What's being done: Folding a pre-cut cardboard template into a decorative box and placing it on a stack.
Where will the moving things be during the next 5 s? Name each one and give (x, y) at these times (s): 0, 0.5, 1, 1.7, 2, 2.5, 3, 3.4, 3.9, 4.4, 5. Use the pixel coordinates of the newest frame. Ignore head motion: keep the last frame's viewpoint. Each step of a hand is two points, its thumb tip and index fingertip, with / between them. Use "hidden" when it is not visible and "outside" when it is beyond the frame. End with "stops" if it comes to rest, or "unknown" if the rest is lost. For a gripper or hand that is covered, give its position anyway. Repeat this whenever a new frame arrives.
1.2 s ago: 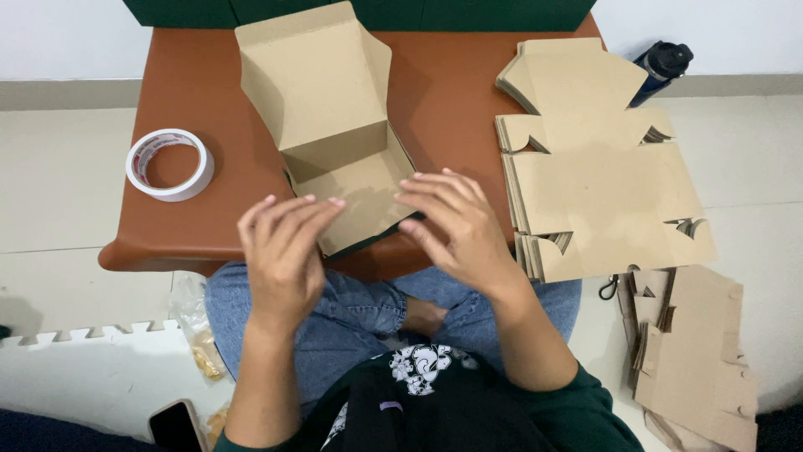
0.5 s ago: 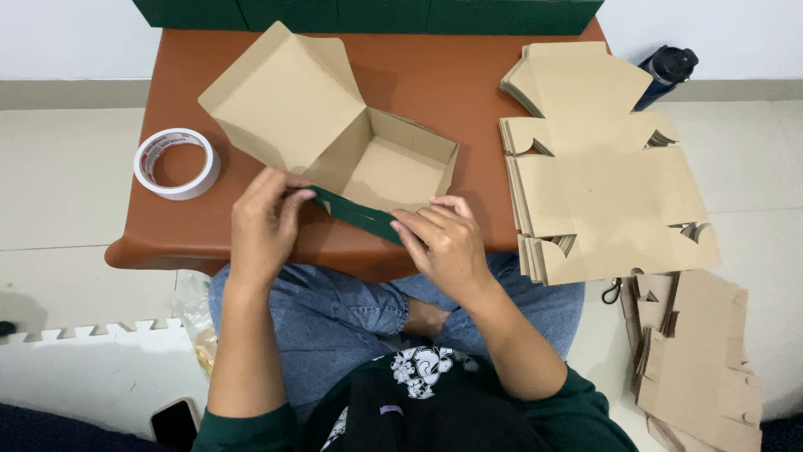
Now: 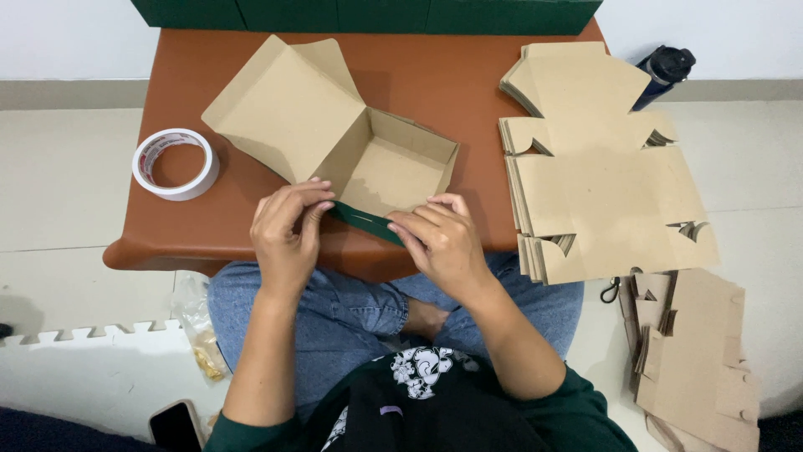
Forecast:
green cardboard box with leaf pattern: (358, 153) (360, 153) (356, 149) (363, 137) (366, 132) (363, 164) stops
left hand: (330, 194)/(333, 197) (363, 208)/(372, 203) (329, 197)/(351, 186) (284, 67)/(269, 47) (279, 54)/(278, 50) (276, 165)/(271, 149) (294, 189)/(292, 139) (293, 189)/(296, 146) (295, 201)/(296, 155) (298, 199)/(299, 153) (307, 210)/(301, 168)
right hand: (394, 225)/(389, 220) (387, 225)/(384, 222) (455, 177)/(444, 155) (445, 74)/(444, 64) (442, 44)/(436, 31) (452, 151)/(435, 111) (439, 183)/(415, 136) (435, 184)/(411, 136) (437, 186)/(414, 140) (434, 180)/(417, 132) (429, 185)/(422, 157)

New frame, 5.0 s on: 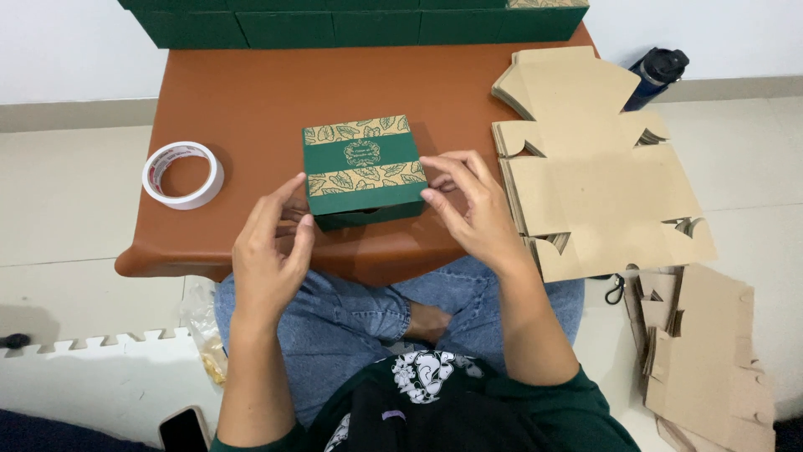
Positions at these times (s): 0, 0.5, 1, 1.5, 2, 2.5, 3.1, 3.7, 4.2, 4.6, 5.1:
left hand: (310, 217)/(304, 177) (327, 212)/(324, 197) (322, 218)/(321, 208) (319, 213)/(321, 204) (316, 218)/(321, 205) (312, 218)/(322, 209) (314, 217)/(322, 210) (308, 217)/(321, 217) (320, 213)/(326, 213) (318, 215)/(319, 205) (330, 211)/(333, 209)
right hand: (427, 190)/(419, 164) (421, 193)/(414, 182) (427, 203)/(417, 194) (424, 198)/(414, 182) (424, 201)/(413, 186) (427, 202)/(417, 191) (427, 199)/(417, 193) (427, 202)/(418, 201) (429, 200)/(417, 202) (426, 200)/(417, 194) (429, 204)/(427, 199)

